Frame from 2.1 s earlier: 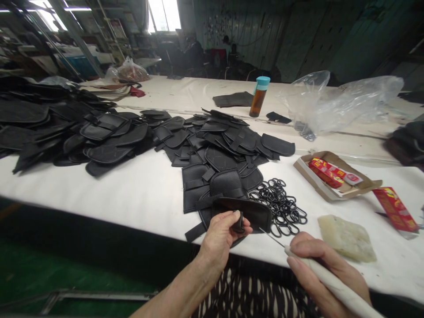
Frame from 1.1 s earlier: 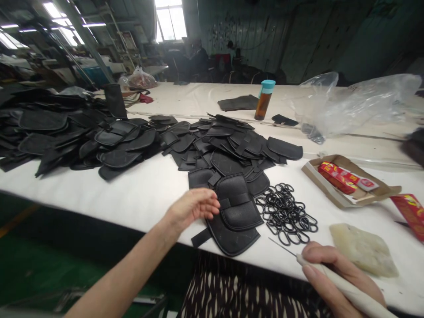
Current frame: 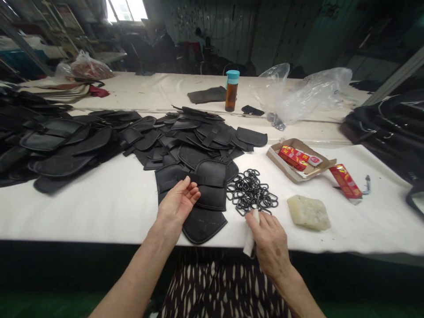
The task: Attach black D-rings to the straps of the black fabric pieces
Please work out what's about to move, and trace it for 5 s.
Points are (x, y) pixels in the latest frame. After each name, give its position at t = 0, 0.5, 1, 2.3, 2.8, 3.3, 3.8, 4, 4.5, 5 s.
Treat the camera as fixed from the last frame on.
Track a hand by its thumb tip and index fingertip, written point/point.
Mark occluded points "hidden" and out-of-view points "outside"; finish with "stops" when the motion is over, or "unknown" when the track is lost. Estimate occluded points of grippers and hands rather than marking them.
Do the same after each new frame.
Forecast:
white-handled awl: (251, 234) (271, 230) (256, 216) (248, 220) (243, 222) (224, 272) (234, 237) (235, 235) stops
black fabric piece with strap: (210, 185) (214, 230) (232, 238) (231, 236) (221, 216) (222, 219) (216, 212) stops
black D-ring: hidden (261, 215) (247, 198) (227, 209) hidden hidden hidden hidden hidden hidden
left hand: (189, 180)/(187, 183) (206, 196)/(204, 203) (237, 208)/(240, 214) (227, 209)/(230, 205) (212, 205)/(225, 225) (222, 218)/(221, 225) (216, 211)/(223, 217) (209, 209)/(221, 213) (220, 216)/(227, 215) (220, 216)/(225, 221)
right hand: (253, 221)/(244, 216) (275, 219)/(264, 211) (254, 202)/(248, 193) (231, 207)/(237, 207) (225, 206)/(229, 207) (219, 253)/(209, 267) (222, 223)/(224, 225) (223, 220)/(227, 223) (223, 218)/(230, 223) (224, 218)/(230, 224)

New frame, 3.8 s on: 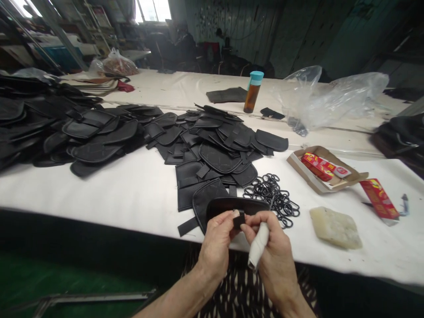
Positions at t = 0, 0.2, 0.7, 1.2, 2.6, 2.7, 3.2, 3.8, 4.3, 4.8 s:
white-handled awl: (260, 241) (260, 239) (261, 236) (260, 237) (284, 221) (284, 222) (279, 247) (263, 264) (259, 262) (271, 258)
left hand: (242, 212)/(248, 219) (234, 209)/(245, 215) (244, 218)/(250, 217) (244, 218)/(248, 223) (241, 215)/(248, 223) (241, 216)/(247, 223) (240, 216)/(245, 222) (240, 217)/(235, 218) (242, 216)/(242, 227) (243, 213)/(247, 223)
right hand: (247, 225)/(249, 227) (248, 222)/(251, 226) (247, 220)/(254, 226) (248, 220)/(255, 227) (260, 207)/(272, 210) (259, 206)/(272, 211) (264, 223)/(272, 229) (255, 239)/(249, 238) (253, 238)/(248, 238) (258, 232)/(256, 230)

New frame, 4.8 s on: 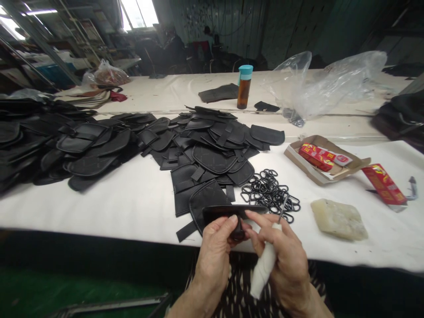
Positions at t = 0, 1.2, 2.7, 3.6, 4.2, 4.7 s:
white-handled awl: (267, 260) outside (385, 241) (282, 213) (279, 227) (317, 243)
black fabric piece with strap: (234, 215) (228, 198) (234, 202) (231, 200) stops
left hand: (237, 215)/(242, 225) (231, 202)/(235, 203) (234, 205)/(236, 207) (235, 207)/(239, 209) (231, 203)/(236, 208) (231, 203)/(235, 210)
right hand: (254, 233)/(250, 232) (387, 220)/(370, 229) (345, 213)/(342, 230) (261, 199)/(262, 213) (253, 216)/(257, 223) (283, 223)/(286, 234)

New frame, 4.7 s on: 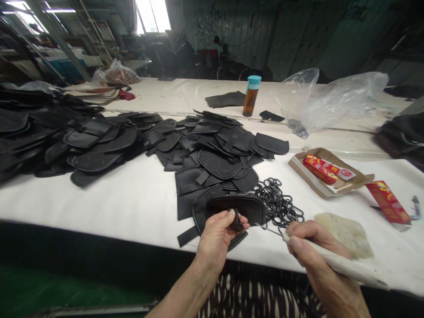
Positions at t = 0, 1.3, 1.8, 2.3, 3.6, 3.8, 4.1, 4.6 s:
white-handled awl: (328, 259) (325, 260) hidden hidden (282, 280) (265, 280) (323, 264) (301, 252)
black fabric piece with strap: (237, 209) (10, 114) hidden hidden hidden hidden hidden hidden
black fabric piece with strap: (203, 207) (203, 207) (224, 233) (227, 238) (239, 215) (239, 216) (233, 225) (239, 235)
left hand: (238, 210)/(241, 217) (164, 152)/(166, 152) (204, 245)/(201, 222) (208, 223)/(224, 215) (253, 243)/(244, 216) (243, 230)/(239, 210) (228, 221)/(229, 204) (227, 222)/(231, 210)

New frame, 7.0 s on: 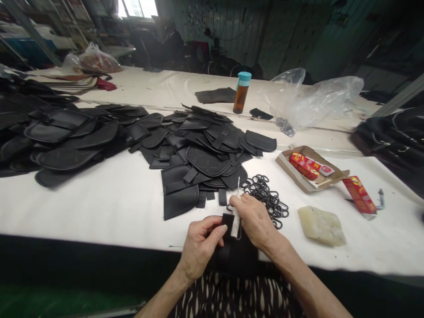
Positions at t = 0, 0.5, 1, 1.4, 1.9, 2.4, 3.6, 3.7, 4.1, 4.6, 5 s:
white-handled awl: (236, 219) (236, 211) (237, 210) (254, 214) (240, 233) (236, 242) (230, 282) (226, 298) (239, 297) (238, 267) (238, 264)
black fabric piece with strap: (235, 252) (236, 252) (236, 252) (237, 252) (235, 260) (234, 264) (217, 231) (221, 233) (217, 232) (219, 234) (219, 235)
black D-ring: (230, 208) (230, 208) (230, 207) (243, 212) (232, 211) (228, 219) hidden hidden hidden hidden hidden
left hand: (226, 225)/(229, 231) (228, 225)/(231, 228) (228, 227)/(231, 230) (229, 220)/(232, 228) (231, 219)/(233, 232) (228, 222)/(230, 206) (216, 222)/(227, 239) (219, 225)/(227, 238) (222, 229)/(230, 238) (211, 233)/(226, 238) (229, 240)/(234, 256)
right hand: (243, 212)/(233, 214) (244, 213)/(231, 208) (242, 212)/(233, 208) (248, 206)/(247, 206) (246, 216)/(236, 218) (239, 224)/(231, 231) (228, 250)/(222, 269) (225, 265)/(218, 287) (233, 261)/(228, 276) (231, 246)/(233, 252) (231, 244)/(233, 250)

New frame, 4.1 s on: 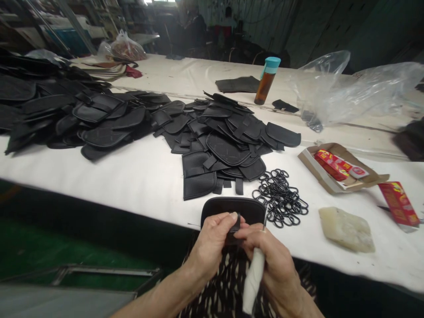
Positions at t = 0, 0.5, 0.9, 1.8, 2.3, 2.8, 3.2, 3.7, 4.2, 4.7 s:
white-handled awl: (254, 274) (253, 250) (253, 246) (271, 224) (272, 231) (271, 229) (270, 227) (265, 217) (248, 265) (250, 266)
black D-ring: hidden hidden hidden (232, 241) (231, 242) (232, 239) (231, 237) (234, 229) hidden hidden
left hand: (239, 213)/(246, 223) (228, 215)/(241, 223) (246, 223)/(249, 239) (235, 218)/(243, 229) (237, 218)/(240, 228) (236, 217)/(242, 228) (238, 215)/(241, 227) (237, 210)/(243, 220) (238, 213)/(241, 224) (238, 215)/(241, 226)
right hand: (249, 243)/(244, 254) (247, 230)/(248, 235) (247, 228)/(249, 234) (252, 206)/(262, 212) (254, 210)/(264, 217) (253, 209)/(263, 215) (253, 209)/(262, 213) (258, 206)/(265, 208) (248, 239)/(242, 242) (247, 239)/(244, 245)

